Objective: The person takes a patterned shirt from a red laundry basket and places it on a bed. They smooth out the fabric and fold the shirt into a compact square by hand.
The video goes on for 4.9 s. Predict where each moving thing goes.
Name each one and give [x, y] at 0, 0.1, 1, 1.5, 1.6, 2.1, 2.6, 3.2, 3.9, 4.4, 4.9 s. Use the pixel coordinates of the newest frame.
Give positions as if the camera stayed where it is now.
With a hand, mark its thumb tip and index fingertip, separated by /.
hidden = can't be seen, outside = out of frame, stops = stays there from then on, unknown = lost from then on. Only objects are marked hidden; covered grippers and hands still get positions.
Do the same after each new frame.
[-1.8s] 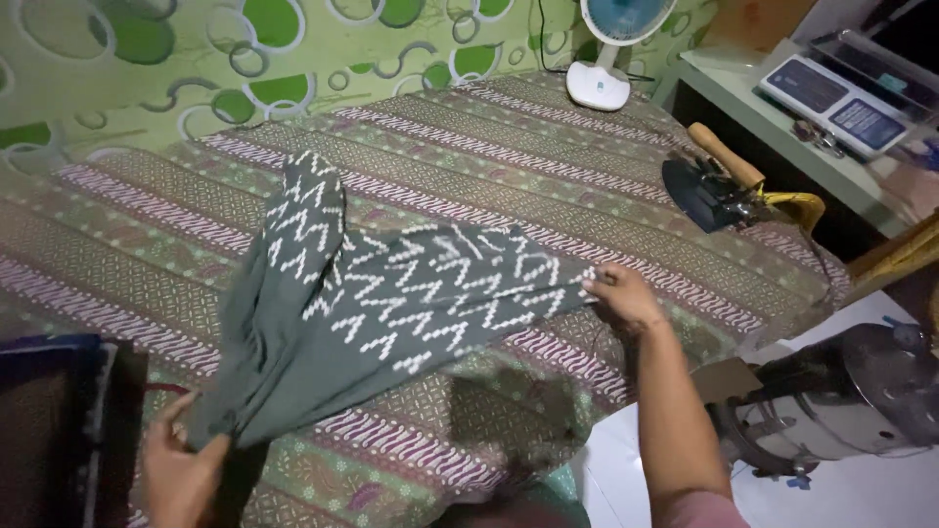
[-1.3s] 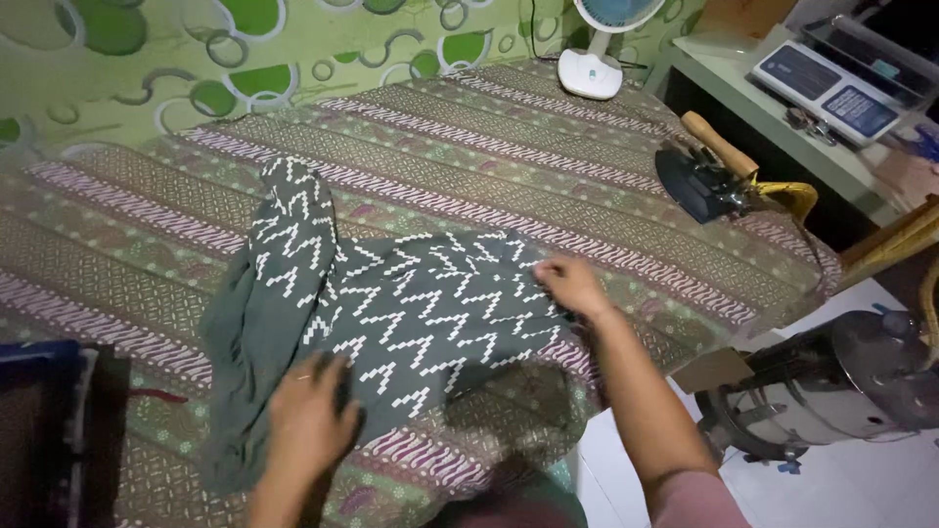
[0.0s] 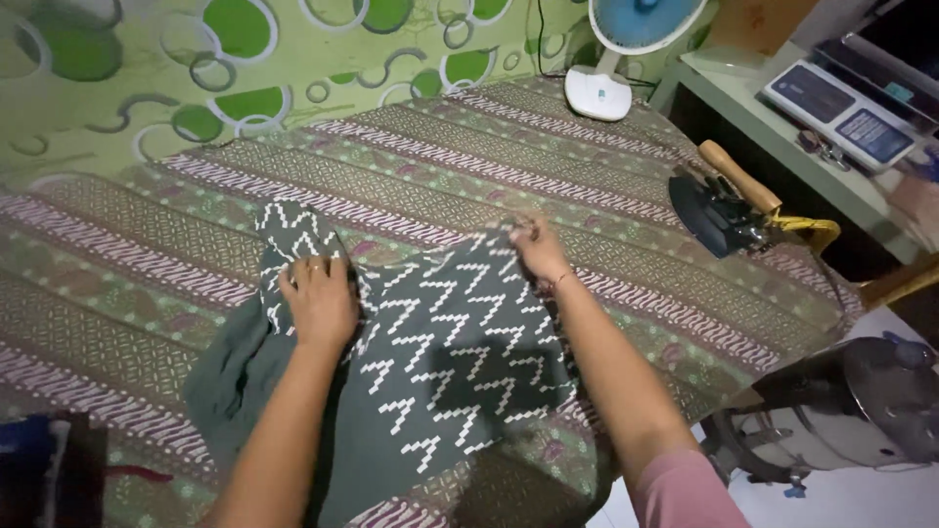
grey-green garment with white zigzag pattern: [384, 359] [384, 360] [378, 379] [388, 403] [386, 402] [406, 403] [418, 440] [430, 430] [381, 366] [367, 366] [377, 378]
left hand: [348, 283]/[338, 272] [360, 316]/[339, 288] [180, 500]/[183, 502] outside [261, 527]/[233, 525] outside [259, 491]/[218, 482] [316, 382]/[312, 403] [208, 352]/[168, 336] [238, 496]/[209, 501] outside/[161, 523]
right hand: [509, 236]/[519, 221] [508, 267]/[517, 238] [576, 306]/[572, 307] [589, 349]/[588, 341] [570, 344]/[578, 327] [613, 349]/[614, 343] [575, 333]/[577, 325] [544, 279]/[566, 260] [491, 221]/[495, 194] [560, 350]/[570, 331] [618, 365]/[614, 360]

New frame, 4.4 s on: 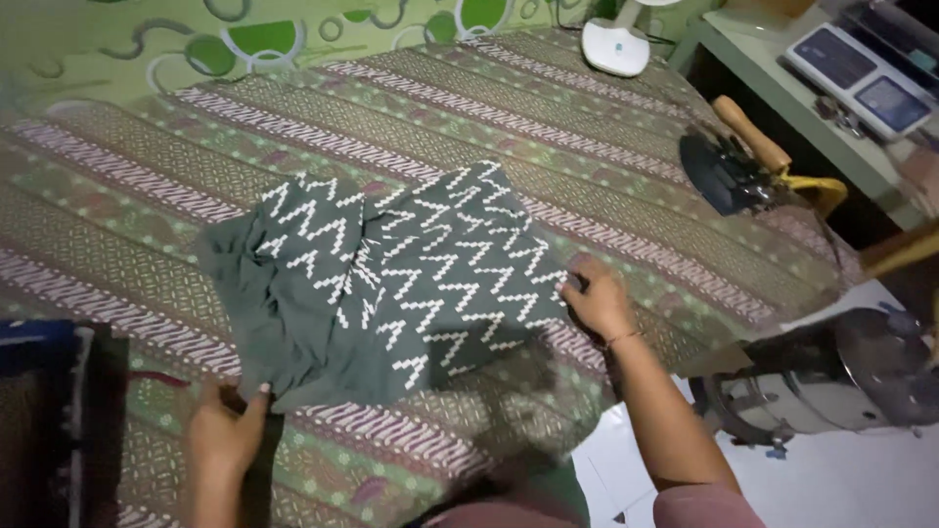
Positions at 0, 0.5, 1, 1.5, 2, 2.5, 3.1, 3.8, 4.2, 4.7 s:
grey-green garment with white zigzag pattern: [379, 290] [388, 300] [387, 320] [382, 321] [388, 309] [407, 277] [399, 272] [419, 263] [412, 281] [399, 297]
left hand: [260, 395]/[234, 399] [196, 437]/[192, 414] [378, 414]/[358, 381] [439, 419]/[445, 403] [485, 246]/[475, 229] [521, 212]/[506, 211] [509, 149]/[504, 152] [542, 250]/[540, 204] [486, 345]/[464, 299] [485, 361]/[453, 320]
right hand: [562, 289]/[572, 272] [616, 303]/[612, 299] [578, 322]/[595, 322] [604, 333]/[603, 328] [590, 324]/[602, 325] [593, 331]/[592, 328] [600, 321]/[611, 340] [598, 327]/[605, 319] [611, 317]/[613, 320] [446, 306]/[444, 274]

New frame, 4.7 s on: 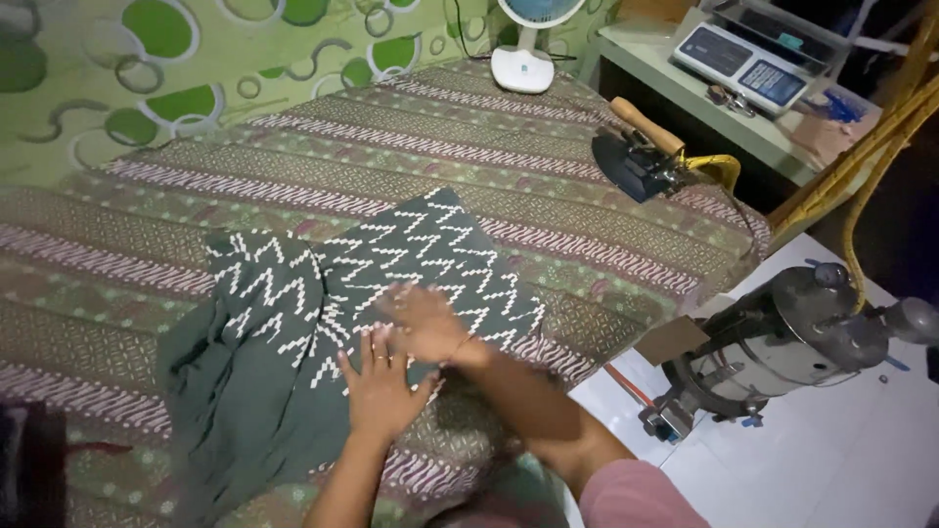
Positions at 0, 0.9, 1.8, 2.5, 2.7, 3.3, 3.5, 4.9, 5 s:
grey-green garment with white zigzag pattern: [335, 330] [342, 345] [329, 334] [340, 336] [354, 342] [334, 333] [340, 337] [349, 339] [353, 333]
left hand: [432, 376]/[396, 343] [407, 357]/[376, 326] [408, 357]/[374, 323] [414, 354]/[375, 323] [424, 360]/[382, 323] [415, 356]/[374, 322] [413, 354]/[373, 322] [230, 440]/[207, 443] [209, 455]/[174, 478]
right hand: [380, 330]/[377, 299] [484, 294]/[497, 268] [356, 322]/[337, 301] [331, 258]/[332, 251] [334, 245]/[332, 243] [375, 301]/[351, 279] [420, 211]/[427, 189] [449, 343]/[455, 305] [449, 342]/[455, 304]

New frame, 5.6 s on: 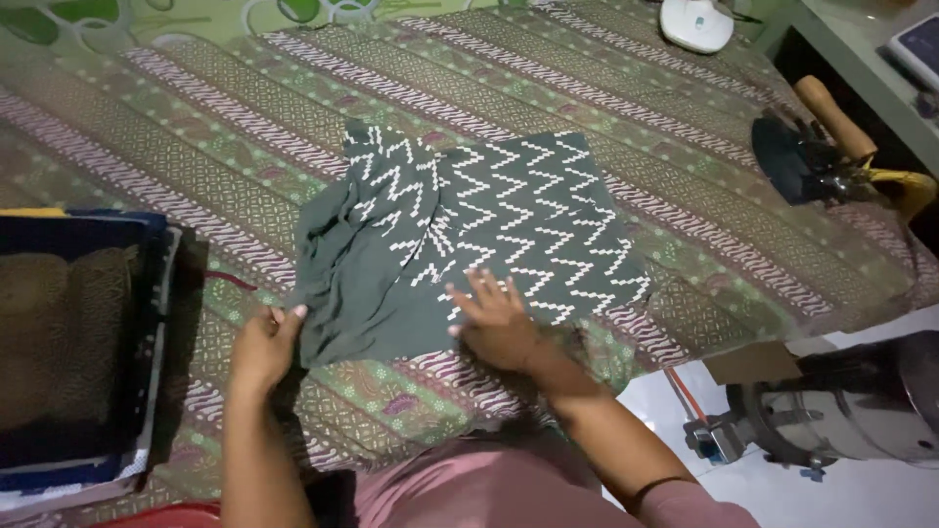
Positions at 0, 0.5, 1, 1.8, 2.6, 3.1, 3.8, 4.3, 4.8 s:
grey-green garment with white zigzag pattern: [455, 246] [447, 243] [446, 248] [444, 240] [446, 243] [439, 244] [432, 256] [450, 250] [460, 252]
left hand: [300, 312]/[287, 330] [273, 304]/[248, 320] [290, 334]/[255, 285] [420, 320]/[425, 281] [486, 319]/[470, 275] [361, 273]/[338, 249] [343, 274]/[314, 254] [326, 254]/[309, 266] [312, 261]/[302, 266]
right hand: [451, 330]/[449, 288] [445, 339]/[440, 295] [446, 337]/[441, 294] [423, 322]/[418, 282] [533, 257]/[544, 222] [530, 214]/[527, 202] [376, 154]/[380, 155] [503, 256]/[511, 247] [508, 221]/[511, 221]

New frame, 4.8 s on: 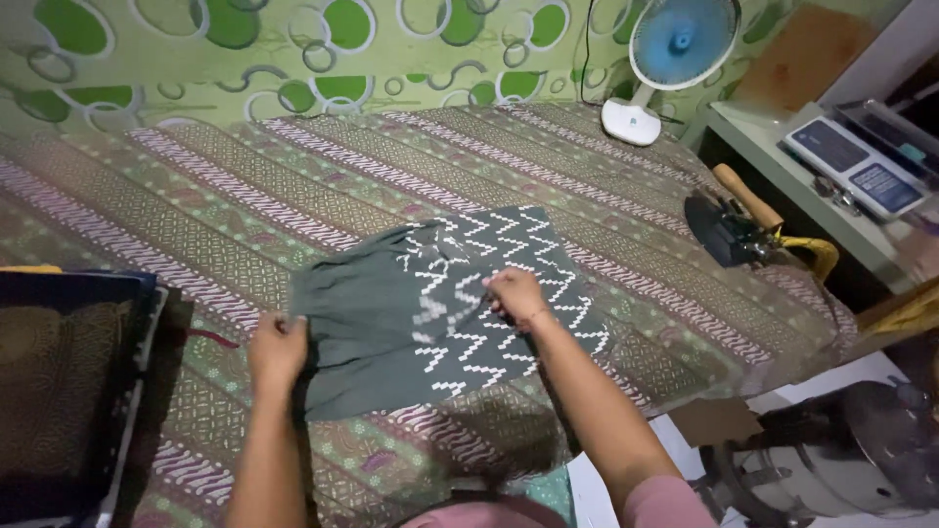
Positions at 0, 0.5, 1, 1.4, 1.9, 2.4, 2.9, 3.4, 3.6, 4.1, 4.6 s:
grey-green garment with white zigzag pattern: [443, 314] [444, 316] [426, 314] [430, 315] [419, 316] [430, 316] [440, 319] [431, 315] [431, 306] stops
left hand: [301, 323]/[291, 328] [319, 308]/[293, 325] [269, 296]/[252, 304] [298, 309]/[277, 316] [267, 302]/[260, 305] [301, 311]/[275, 313] [297, 309]/[289, 312] [306, 294]/[256, 272] [319, 320]/[289, 302] [282, 324]/[268, 313] [300, 352]/[292, 311]
right hand: [487, 285]/[490, 284] [510, 295]/[519, 289] [578, 278]/[578, 279] [574, 320]/[573, 317] [562, 281]/[555, 286] [534, 330]/[557, 304] [591, 308]/[592, 307] [535, 244]/[549, 219] [560, 262]/[566, 255] [594, 225]/[596, 228] [558, 315]/[546, 275]

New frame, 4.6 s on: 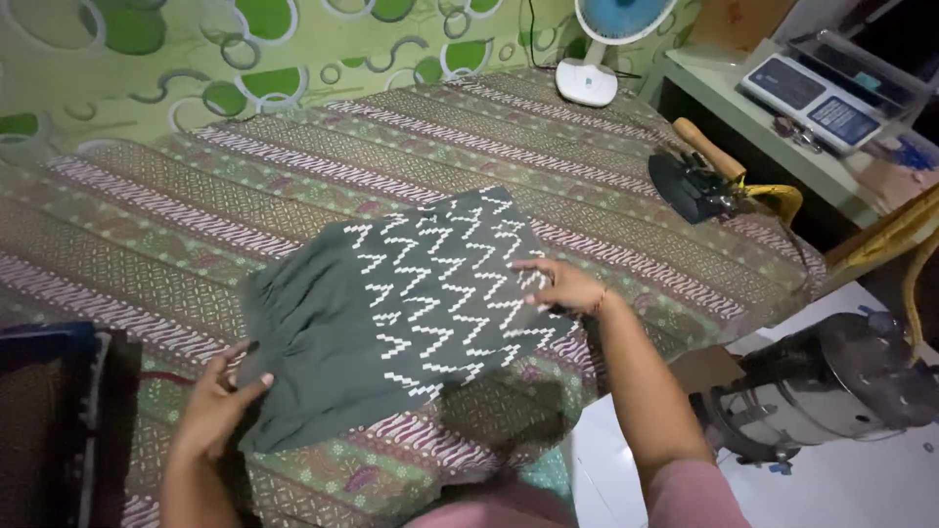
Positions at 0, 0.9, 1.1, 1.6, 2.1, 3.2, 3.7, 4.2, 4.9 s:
grey-green garment with white zigzag pattern: [396, 315] [395, 320] [399, 314] [401, 324] [417, 320] [410, 322] [403, 319] stops
left hand: [264, 385]/[250, 343] [223, 366]/[229, 346] [253, 396]/[251, 364] [263, 428]/[246, 387] [317, 291]/[300, 275] [274, 264]/[274, 267] [268, 258]/[259, 263] [277, 266]/[255, 269] [267, 263]/[262, 278]
right hand: [528, 305]/[512, 264] [551, 159]/[548, 144] [571, 241]/[565, 240] [578, 297]/[574, 283] [518, 236]/[518, 229] [542, 190]/[545, 179] [500, 193]/[505, 181] stops

